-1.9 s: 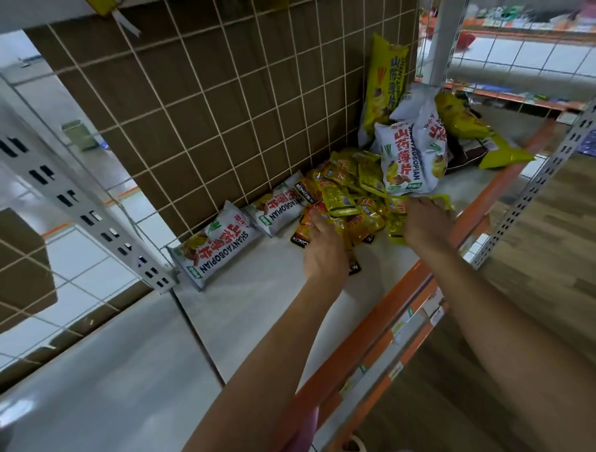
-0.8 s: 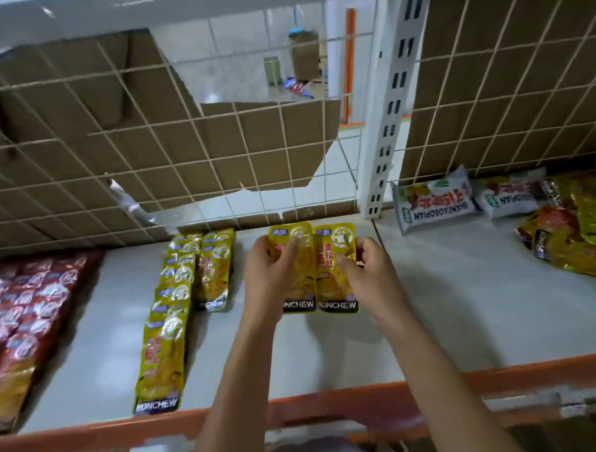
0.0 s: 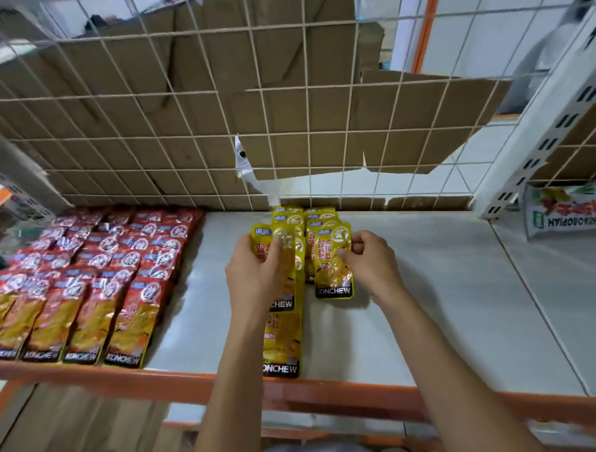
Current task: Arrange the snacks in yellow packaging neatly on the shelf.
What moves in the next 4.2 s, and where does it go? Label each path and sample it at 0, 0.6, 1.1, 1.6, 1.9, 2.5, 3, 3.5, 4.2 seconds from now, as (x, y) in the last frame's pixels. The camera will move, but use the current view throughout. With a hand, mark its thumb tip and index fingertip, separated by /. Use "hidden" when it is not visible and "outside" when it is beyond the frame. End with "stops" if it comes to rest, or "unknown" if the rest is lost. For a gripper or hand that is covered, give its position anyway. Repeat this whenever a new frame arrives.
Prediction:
yellow KONCHEW snack packet: (333, 261) (324, 262) (324, 248) (324, 234) stops
yellow KONCHEW snack packet: (278, 266) (288, 259) (319, 263) (328, 272) (325, 277) (326, 266) (327, 258) stops
left hand: (276, 234)/(269, 249) (284, 230)/(282, 237) (297, 236)/(296, 226) (295, 256)/(291, 238) (297, 258)/(295, 242) (361, 247)/(360, 235) (531, 267)/(543, 254) outside outside
right hand: (336, 249)/(343, 241) (326, 250)/(340, 238) (324, 252)/(327, 242) (336, 259)/(341, 251) (329, 261)/(339, 253) (454, 272)/(461, 254) outside outside outside

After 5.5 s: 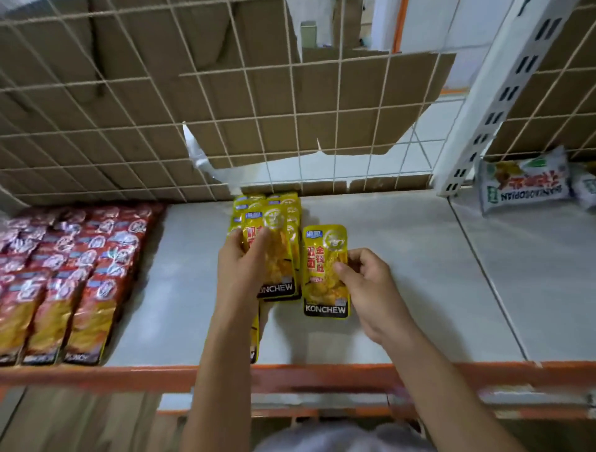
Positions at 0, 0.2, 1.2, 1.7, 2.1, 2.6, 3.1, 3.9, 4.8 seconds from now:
yellow KONCHEW snack packet: (326, 271) (291, 278) (284, 256) (281, 246) (281, 246) (281, 246) hidden hidden hidden
yellow KONCHEW snack packet: (270, 252) (237, 259) (265, 275) (279, 297) (277, 295) (283, 302) stops
yellow KONCHEW snack packet: hidden hidden hidden hidden hidden hidden hidden outside (554, 223)
yellow KONCHEW snack packet: hidden hidden hidden hidden hidden outside outside outside (483, 220)
left hand: (271, 224)/(272, 233) (235, 235)/(242, 242) (260, 254)/(263, 254) (248, 266)/(247, 261) (252, 260)/(252, 254) (366, 237)/(372, 225) outside outside (509, 227)/(504, 219)
right hand: (333, 264)/(335, 263) (300, 272)/(305, 274) (276, 258)/(277, 255) (286, 280)/(294, 276) (292, 274)/(306, 269) (503, 275)/(504, 262) outside outside (563, 263)/outside

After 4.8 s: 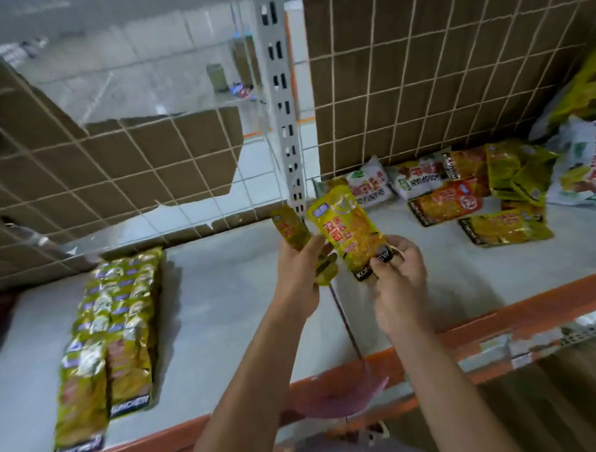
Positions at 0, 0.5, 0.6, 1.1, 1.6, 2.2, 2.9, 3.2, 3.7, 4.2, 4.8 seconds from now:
yellow KONCHEW snack packet: (349, 231) (178, 318) (153, 335) (123, 389) (133, 390) stops
yellow KONCHEW snack packet: (301, 240) (134, 297) (83, 322) (28, 364) (95, 330) (182, 264) (178, 267) (185, 264) stops
left hand: (324, 241)/(318, 235) (167, 305)/(164, 293) (111, 307)/(115, 309) (36, 340)/(36, 352) (82, 322)/(85, 325) (136, 318)/(133, 302) (136, 306)/(137, 292) (158, 284)/(158, 268) (299, 247)/(305, 229) (474, 229)/(472, 204) (500, 229)/(493, 200)
right hand: (371, 262)/(381, 242) (188, 305)/(186, 303) (169, 324)/(165, 323) (138, 375)/(144, 369) (122, 331)/(128, 318) (185, 261)/(189, 239) (177, 262)/(189, 248) (229, 259)/(235, 243) (403, 263)/(407, 246) (523, 215)/(540, 200) (537, 194)/(528, 185)

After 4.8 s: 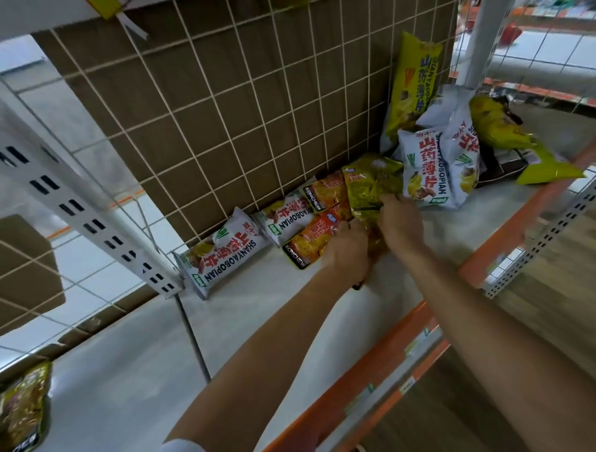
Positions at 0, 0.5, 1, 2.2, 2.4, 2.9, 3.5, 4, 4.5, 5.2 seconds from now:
yellow KONCHEW snack packet: (367, 191) (341, 230) (213, 307) (24, 423) (26, 423) (35, 414) (8, 414) outside outside hidden
yellow KONCHEW snack packet: (371, 250) (316, 261) (167, 334) outside outside outside outside outside outside outside
left hand: (367, 252)/(355, 225) (318, 245)/(311, 241) (205, 331)/(183, 307) outside outside outside outside outside outside (83, 405)/(83, 376)
right hand: (391, 208)/(384, 200) (357, 250)/(357, 251) (231, 345)/(220, 334) (10, 412)/(40, 375) (12, 413)/(42, 372) (12, 401)/(44, 360) outside (0, 441)/(19, 430) outside/(4, 438) (201, 366)/(206, 343)

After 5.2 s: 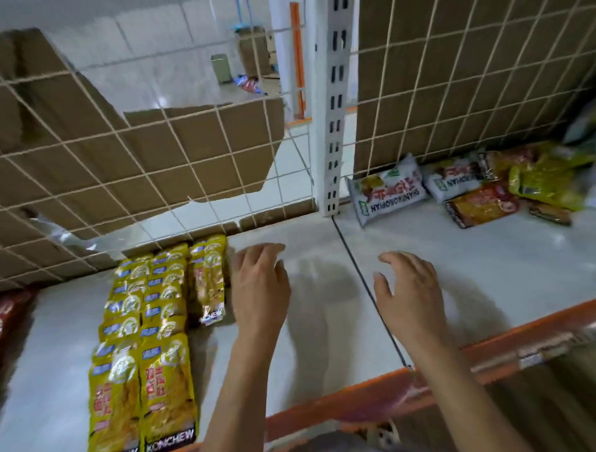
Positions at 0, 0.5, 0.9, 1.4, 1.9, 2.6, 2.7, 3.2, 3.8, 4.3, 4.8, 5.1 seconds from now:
yellow KONCHEW snack packet: hidden hidden (580, 163) (569, 162) (508, 195) (325, 257) (292, 270) (220, 300) (210, 303) (205, 289) (201, 275) (201, 275)
yellow KONCHEW snack packet: (545, 186) (545, 186) (545, 186) (554, 176) (469, 189) (243, 261) (203, 279) (116, 316) (139, 308) (187, 310) (214, 321) (212, 326)
left hand: (275, 271)/(280, 249) (452, 227)/(452, 198) (525, 208)/(548, 172) (534, 196)/(545, 183) (470, 208)/(477, 183) (255, 258)/(230, 242) (217, 274)/(184, 257) (124, 312)/(90, 298) (140, 310)/(110, 289) (175, 308)/(163, 288) (166, 324)/(158, 304) (170, 325)/(162, 307)
right hand: (377, 274)/(380, 258) (534, 245)/(551, 228) (576, 194)/(574, 181) (559, 166)/(553, 169) (522, 185)/(521, 188) (314, 238)/(308, 244) (279, 253)/(277, 260) (214, 287)/(216, 284) (212, 288)/(219, 292) (202, 293)/(195, 294) (223, 300)/(218, 304) (218, 307)/(222, 300)

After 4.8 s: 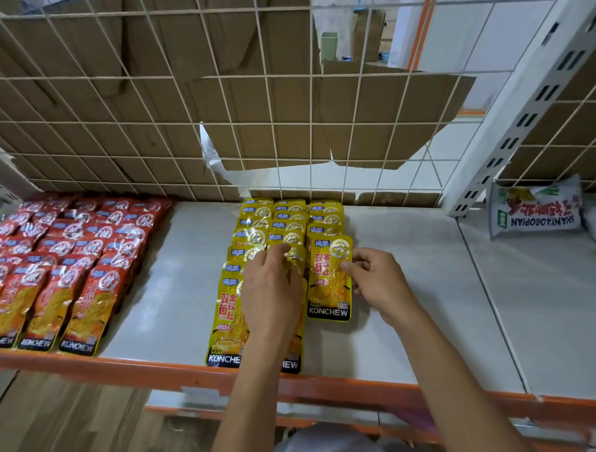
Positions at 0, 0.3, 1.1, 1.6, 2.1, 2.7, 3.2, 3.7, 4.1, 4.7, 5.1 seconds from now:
red KONCHEW snack packet: hidden hidden hidden outside outside outside (473, 253) (176, 251) (110, 262) (148, 246) (163, 238)
red KONCHEW snack packet: hidden hidden hidden outside outside outside (548, 282) (221, 274) (171, 242) (162, 217) (168, 217)
left hand: (291, 263)/(287, 244) (293, 266)/(288, 248) (338, 262)/(340, 244) (501, 262)/(508, 243) outside outside (490, 252)/(459, 231) (218, 261)/(175, 225) (143, 269)/(113, 248) (174, 277)/(164, 259) (177, 262)/(183, 262)
right hand: (340, 261)/(337, 263) (333, 266)/(339, 261) (406, 267)/(408, 257) outside outside outside (511, 273)/(564, 241) (235, 265)/(258, 231) (185, 236)/(205, 196) (173, 225)/(190, 205) (196, 202)/(188, 204)

